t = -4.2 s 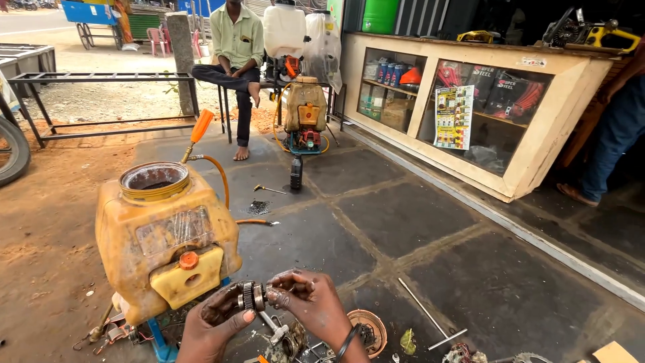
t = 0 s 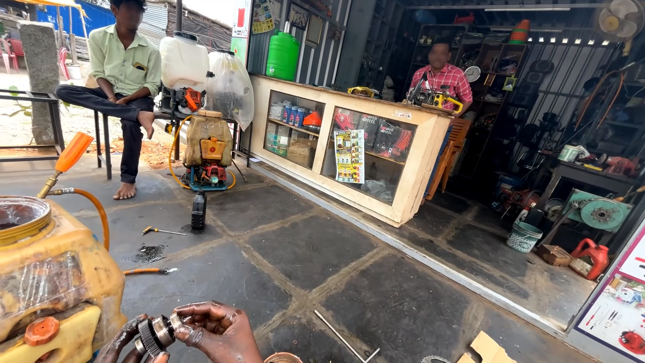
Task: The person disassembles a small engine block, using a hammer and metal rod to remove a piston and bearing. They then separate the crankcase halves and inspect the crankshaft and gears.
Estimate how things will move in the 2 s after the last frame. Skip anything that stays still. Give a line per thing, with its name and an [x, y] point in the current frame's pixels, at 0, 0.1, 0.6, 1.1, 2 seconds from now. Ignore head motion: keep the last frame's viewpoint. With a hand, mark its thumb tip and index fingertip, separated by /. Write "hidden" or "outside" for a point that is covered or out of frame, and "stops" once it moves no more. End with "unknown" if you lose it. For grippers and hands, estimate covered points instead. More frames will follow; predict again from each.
metal crankshaft with gear and bearings: [156, 334] [156, 333] [168, 320] [165, 327] [165, 333]
right hand: [182, 327]/[181, 312] [181, 328]/[180, 312] [188, 321]/[187, 303] [176, 334]/[177, 310] [169, 357]/[177, 291]

